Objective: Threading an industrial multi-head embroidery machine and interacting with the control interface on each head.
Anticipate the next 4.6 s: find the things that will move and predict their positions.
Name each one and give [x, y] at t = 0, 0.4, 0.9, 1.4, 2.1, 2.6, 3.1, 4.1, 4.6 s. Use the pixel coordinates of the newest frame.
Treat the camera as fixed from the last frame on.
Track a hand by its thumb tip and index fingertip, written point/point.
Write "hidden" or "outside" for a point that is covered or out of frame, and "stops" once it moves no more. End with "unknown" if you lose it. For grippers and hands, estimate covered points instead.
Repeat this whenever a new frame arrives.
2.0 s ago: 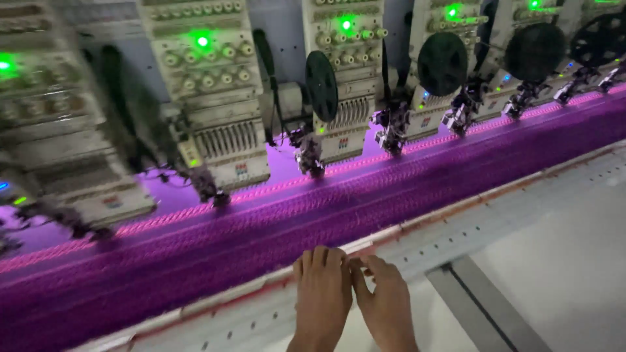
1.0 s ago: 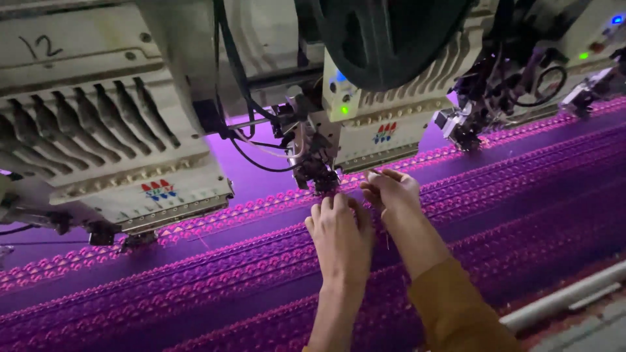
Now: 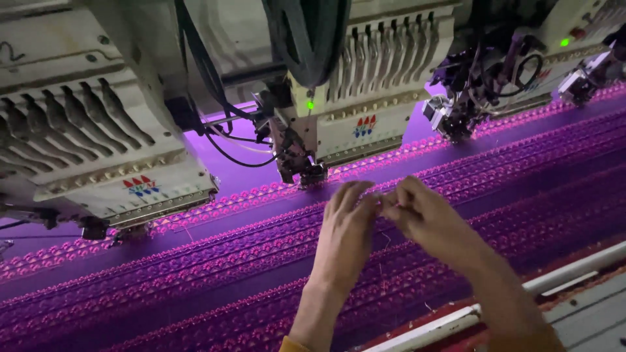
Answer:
thin pink thread strand: [380, 207] [387, 218] [368, 217] [361, 214] [340, 199] [340, 198] [345, 196] [345, 196] [341, 216]
left hand: [371, 212]/[383, 199] [383, 216]/[393, 220] [356, 211]/[365, 223] [355, 208]/[367, 219] [321, 193]/[334, 192] [322, 196]/[338, 195] [324, 196]/[337, 195] [325, 198]/[333, 196] [331, 209]/[338, 206]
right hand: [396, 213]/[400, 211] [362, 183]/[355, 195] [362, 160]/[351, 155] [358, 148]/[365, 161] [358, 180]/[367, 170] [347, 166]/[352, 164] [356, 169]/[355, 164] [355, 174]/[373, 167] [349, 260]/[360, 258]

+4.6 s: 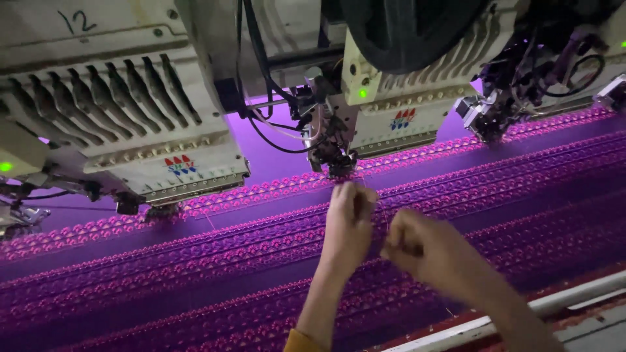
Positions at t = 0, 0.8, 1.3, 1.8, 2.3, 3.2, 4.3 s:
thin pink thread strand: [376, 211] [411, 203] [392, 202] [381, 205] [400, 207] [347, 235] [361, 321]
left hand: [365, 203]/[372, 200] [429, 220]/[425, 238] [381, 193]/[390, 206] [369, 205]/[362, 198] [368, 185]/[368, 188] [339, 226]/[338, 236] outside
right hand: [382, 256]/[395, 254] [399, 166]/[398, 174] [377, 150]/[378, 152] [411, 188]/[399, 184] [414, 193]/[404, 183] [364, 240]/[347, 234] [457, 308]/[355, 270]

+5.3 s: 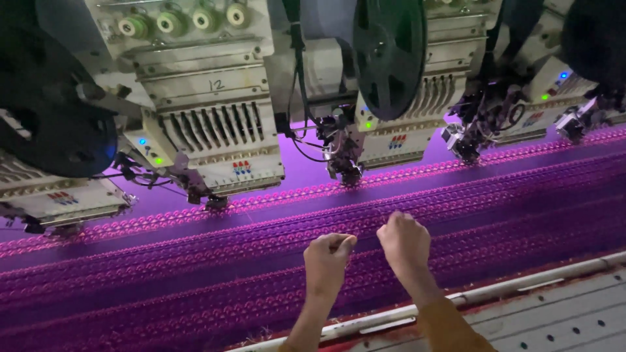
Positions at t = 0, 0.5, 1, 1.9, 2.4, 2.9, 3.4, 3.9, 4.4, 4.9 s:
thin pink thread strand: [366, 239] [362, 238] [371, 242] [391, 224] [380, 231] [320, 271] [307, 263] [300, 266] [282, 277] [293, 253]
left hand: [354, 238]/[357, 245] [341, 239]/[342, 243] [354, 241]/[356, 248] [379, 226]/[389, 228] [356, 249]/[371, 248] [310, 258]/[309, 268] [286, 265]/[292, 266] [283, 269]/[291, 268] [291, 283]/[302, 290] [262, 218]/[280, 233]
right hand: [390, 226]/[394, 233] [380, 234]/[383, 240] [393, 230]/[397, 241] [397, 226]/[393, 227] [392, 229]/[391, 227] [312, 292]/[305, 295] [321, 276]/[319, 257] [328, 273]/[322, 275] [286, 282]/[269, 271] [307, 260]/[311, 274]

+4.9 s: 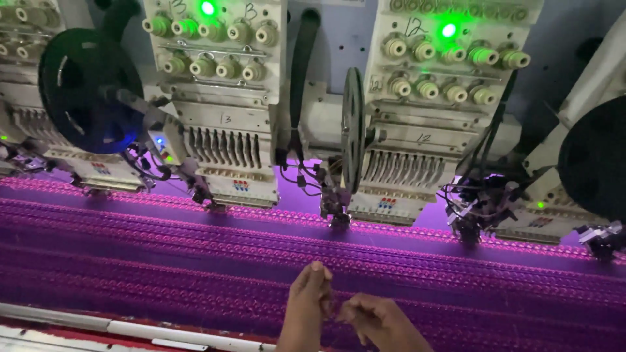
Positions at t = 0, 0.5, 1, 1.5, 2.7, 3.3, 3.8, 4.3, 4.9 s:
cream thread tension knob: [395, 48] [395, 48] [395, 48] [395, 48] [409, 8] outside [387, 0] [374, 9] [374, 9]
left hand: [317, 263]/[327, 280] [336, 194]/[340, 212] [339, 192]/[347, 199] [354, 188]/[350, 166] [380, 169]/[375, 166] [377, 174]/[373, 166] [349, 207]/[352, 188] [209, 227]/[219, 221] [273, 200]/[279, 188]
right hand: [345, 311]/[345, 324] [380, 146]/[378, 141] [375, 134]/[372, 125] [408, 108]/[403, 93] outside outside [374, 6]/outside [361, 103]/[364, 103] [291, 158]/[288, 147]

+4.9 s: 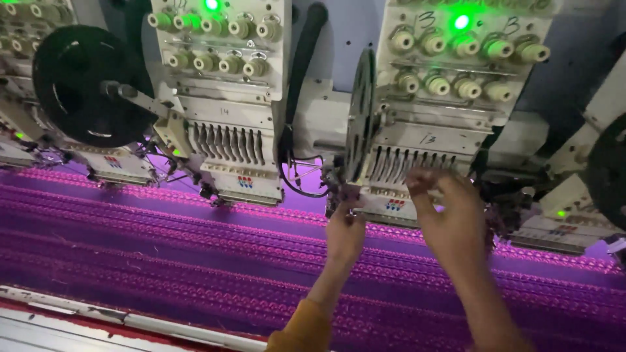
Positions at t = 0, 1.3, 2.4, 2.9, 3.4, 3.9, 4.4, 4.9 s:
cream thread tension knob: [402, 40] [414, 31] [434, 84] hidden hidden hidden hidden hidden
left hand: [359, 217]/[362, 204] [375, 203]/[374, 198] outside outside outside outside [326, 340]/outside [273, 280]/[283, 291]
right hand: [411, 185]/[409, 174] [420, 36]/[430, 2] [460, 330]/[445, 323] outside outside outside outside [319, 269]/[322, 262]

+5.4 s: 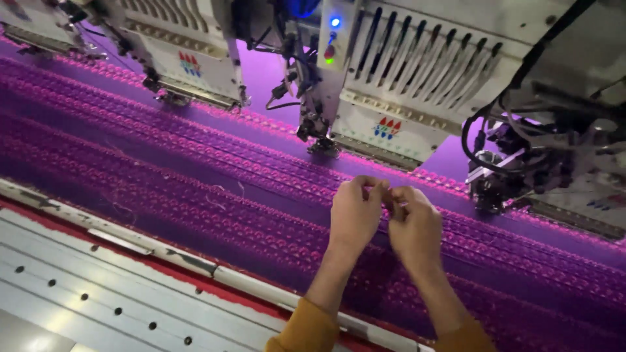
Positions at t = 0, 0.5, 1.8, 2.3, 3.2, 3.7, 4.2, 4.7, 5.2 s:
left hand: [386, 185]/[382, 188] [377, 182]/[384, 183] [364, 196]/[363, 192] [366, 210]/[383, 216] [184, 109]/[180, 109] [178, 123]/[179, 109] [190, 119]/[174, 108] [129, 198]/[137, 196] [141, 207]/[146, 202]
right hand: [397, 205]/[388, 202] [386, 221]/[376, 213] [387, 165]/[387, 168] [408, 192]/[371, 195] [263, 228]/[267, 242] [206, 147]/[208, 157] [173, 90]/[174, 88] [170, 207]/[170, 202] [178, 224]/[170, 221]

